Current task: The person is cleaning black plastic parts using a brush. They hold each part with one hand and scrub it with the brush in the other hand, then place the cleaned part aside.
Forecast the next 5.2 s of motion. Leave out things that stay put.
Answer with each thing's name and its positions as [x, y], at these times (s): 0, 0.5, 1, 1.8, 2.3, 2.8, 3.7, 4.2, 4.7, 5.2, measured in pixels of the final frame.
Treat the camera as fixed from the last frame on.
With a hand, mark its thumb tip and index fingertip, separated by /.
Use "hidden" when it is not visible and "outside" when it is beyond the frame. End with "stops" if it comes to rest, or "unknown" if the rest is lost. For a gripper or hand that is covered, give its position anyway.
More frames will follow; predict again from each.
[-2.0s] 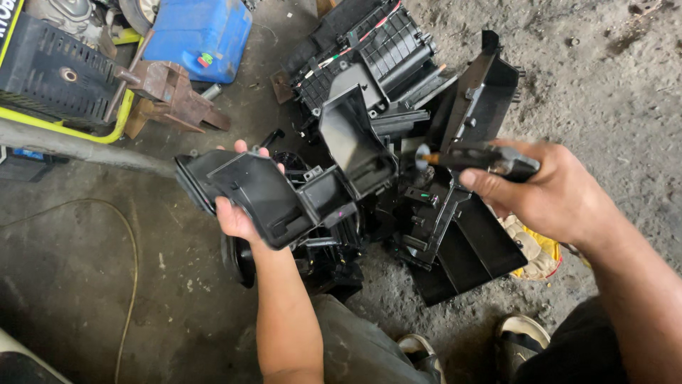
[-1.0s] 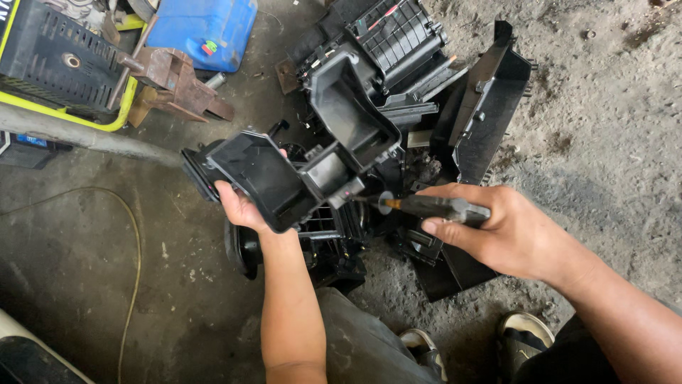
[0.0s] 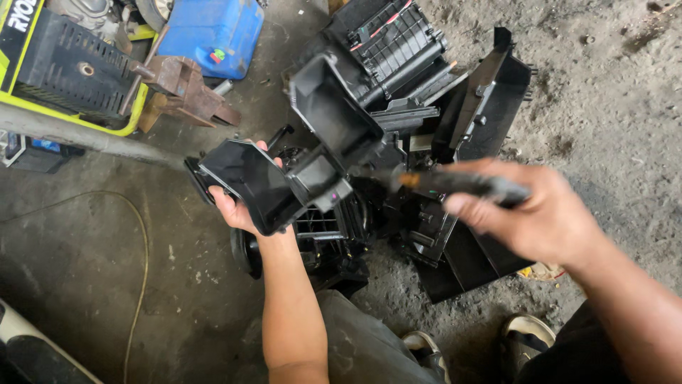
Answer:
black air blow gun with brass nozzle: [460, 185] [468, 160] [515, 125] [572, 150] outside [634, 115] [521, 175] [576, 195] [569, 190] [551, 211]
black plastic twin-channel air duct: [298, 165] [321, 186] [375, 175] [406, 167] outside outside outside outside outside hidden
black plastic ribbed housing panel: [396, 133] [396, 133] [396, 133] [396, 133] [396, 133] [396, 133] [375, 131] [395, 78] [476, 115] [477, 124]
left hand: [210, 191]/[231, 148] [227, 189]/[245, 135] [401, 251]/[393, 203] [443, 247]/[490, 232] outside [526, 187]/[527, 176] [408, 112]/[393, 103] [466, 103]/[448, 80] [469, 137]/[459, 132] [372, 114]/[375, 107]
right hand: [452, 209]/[445, 186] [453, 184]/[458, 154] [496, 146]/[503, 141] [554, 181]/[561, 167] [651, 151]/[663, 148] [604, 130]/[608, 122] [504, 199]/[510, 160] [532, 211]/[549, 168] [545, 213]/[558, 190] [533, 237]/[523, 195]

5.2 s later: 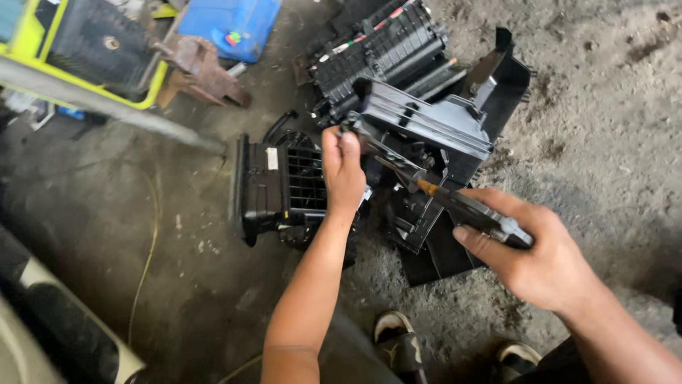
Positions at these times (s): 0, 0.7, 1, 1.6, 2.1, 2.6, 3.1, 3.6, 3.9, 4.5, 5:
black air blow gun with brass nozzle: [476, 214] [478, 210] [472, 224] [457, 228] [467, 215] [479, 207] [453, 223] [452, 221] [445, 231] [451, 236] [450, 260]
black plastic ribbed housing panel: [410, 139] [378, 139] [374, 151] [364, 161] [385, 160] [369, 155] [370, 152] [380, 153] [377, 155] [358, 152] [349, 152]
left hand: [350, 133]/[356, 128] [341, 125]/[337, 120] [348, 129]/[340, 132] [328, 137]/[324, 139] [352, 140]/[345, 142] [328, 139]/[321, 141] [328, 140]/[323, 142] [341, 142]/[335, 143] [337, 140]/[330, 142] [315, 138]/[310, 141] [305, 134]/[303, 141]
right hand: [460, 235]/[457, 201] [458, 229]/[464, 196] [454, 243]/[463, 211] [453, 257]/[455, 232] [454, 234]/[458, 205] [464, 227]/[472, 205] [444, 243]/[452, 219] [435, 241]/[438, 208] [446, 256]/[445, 231] [448, 258]/[451, 240] [447, 283]/[444, 256]

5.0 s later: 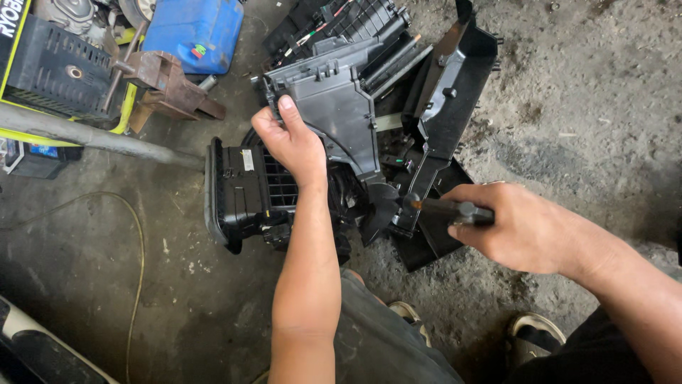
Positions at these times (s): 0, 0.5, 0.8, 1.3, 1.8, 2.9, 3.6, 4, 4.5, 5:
black air blow gun with brass nozzle: [454, 211] [455, 209] [447, 221] [431, 244] [470, 180] [502, 137] [495, 154] [503, 154] [516, 162] [497, 170]
black plastic ribbed housing panel: [335, 112] [327, 110] [320, 112] [320, 112] [339, 115] [352, 129] [366, 128] [384, 128] [413, 106] [382, 147]
left hand: [284, 100]/[282, 110] [276, 103]/[278, 115] [270, 107]/[271, 115] [265, 108]/[267, 115] [291, 103]/[290, 114] [298, 111]/[298, 110] [297, 113]/[312, 104] [323, 109]/[340, 101] [335, 97]/[347, 81] [311, 98]/[337, 108]
right hand: [454, 234]/[447, 208] [452, 230]/[448, 207] [450, 240]/[440, 216] [443, 261]/[434, 255] [466, 205]/[468, 177] [491, 165]/[496, 136] [482, 181]/[476, 148] [486, 180]/[482, 150] [497, 188]/[493, 153] [477, 195]/[469, 154]

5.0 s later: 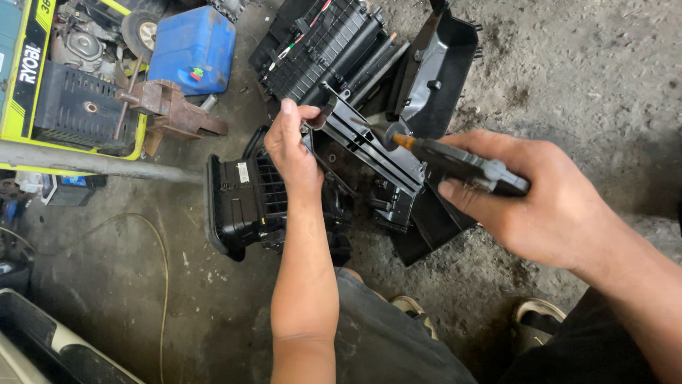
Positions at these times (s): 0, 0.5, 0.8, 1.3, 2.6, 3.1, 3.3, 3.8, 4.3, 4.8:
black air blow gun with brass nozzle: [464, 164] [467, 173] [453, 178] [453, 180] [443, 184] [449, 174] [452, 169] [459, 163] [466, 157] [448, 189]
black plastic ribbed housing panel: [362, 147] [351, 151] [347, 151] [338, 146] [334, 141] [348, 147] [342, 144] [320, 142] [316, 142] [338, 141]
left hand: [285, 108]/[313, 113] [281, 114]/[307, 122] [280, 117]/[307, 125] [257, 120]/[288, 127] [241, 123]/[276, 133] [269, 117]/[302, 128] [251, 122]/[287, 133] [217, 134]/[256, 138] [211, 134]/[250, 139] [254, 122]/[289, 130]
right hand: [444, 192]/[437, 149] [444, 198]/[444, 163] [435, 201]/[428, 170] [445, 204]/[446, 185] [444, 205]/[439, 184] [434, 194]/[422, 159] [437, 193]/[429, 153] [450, 187]/[447, 154] [465, 181]/[467, 159] [437, 213]/[427, 179]

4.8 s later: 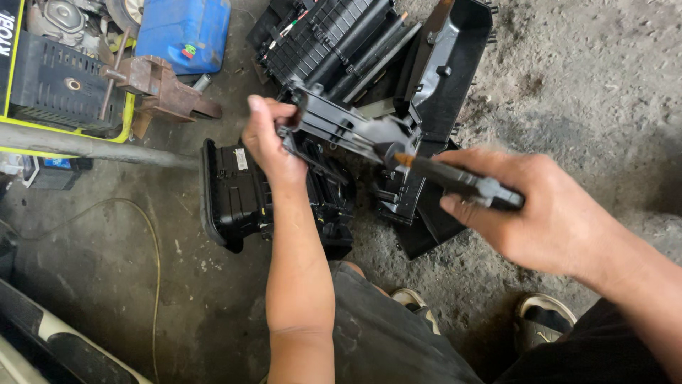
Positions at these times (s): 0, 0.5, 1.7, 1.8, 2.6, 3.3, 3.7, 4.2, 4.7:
black air blow gun with brass nozzle: [460, 182] [453, 189] [448, 201] [450, 206] [456, 177] [450, 186] [451, 181] [450, 198] [450, 213]
black plastic ribbed housing panel: [341, 128] [373, 176] [336, 198] [339, 196] [331, 198] [322, 192] stops
left hand: [252, 107]/[289, 116] [347, 115]/[356, 113] [234, 139]/[293, 157] [236, 141]/[296, 156] [226, 145]/[286, 160] [208, 146]/[268, 160] [201, 146]/[261, 158] [200, 144]/[262, 158] [196, 145]/[257, 158]
right hand: [448, 209]/[438, 171] [445, 219]/[434, 183] [437, 229]/[425, 205] [432, 233]/[418, 207] [449, 197]/[445, 180] [451, 211]/[443, 203] [454, 202]/[450, 183] [437, 221]/[427, 200] [448, 238]/[431, 221]

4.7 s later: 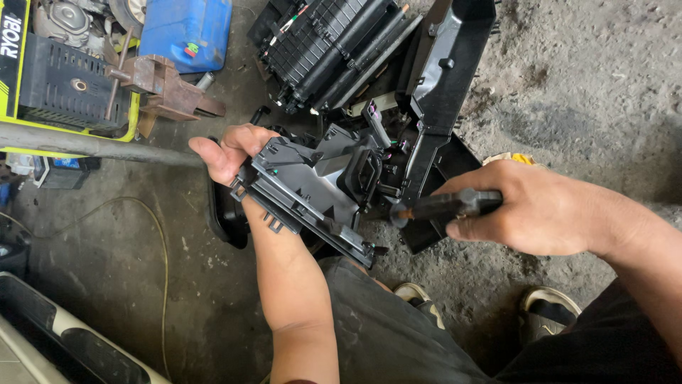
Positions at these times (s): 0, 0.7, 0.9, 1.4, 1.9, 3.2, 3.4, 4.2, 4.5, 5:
black air blow gun with brass nozzle: [451, 206] [468, 228] [472, 233] [454, 235] [457, 215] [490, 159] [488, 154] [486, 173] [476, 206] [467, 214]
black plastic ribbed housing panel: [318, 187] [321, 189] [323, 191] [328, 195] [327, 198] [310, 192] [316, 196] [323, 213] [328, 212] [329, 213]
left hand: [192, 144]/[254, 155] [170, 150]/[239, 162] [172, 147]/[240, 149] [177, 147]/[249, 164] [180, 151]/[253, 164] [165, 160]/[229, 165] [164, 159]/[239, 173] [166, 164]/[255, 185] [173, 163]/[261, 183] [173, 163]/[260, 185]
right hand: [449, 232]/[432, 215] [470, 260]/[447, 245] [462, 265]/[437, 240] [431, 265]/[402, 232] [443, 249]/[412, 215] [485, 184]/[482, 166] [489, 185]/[486, 167] [484, 209]/[477, 184] [475, 240]/[458, 214] [450, 246]/[422, 203]

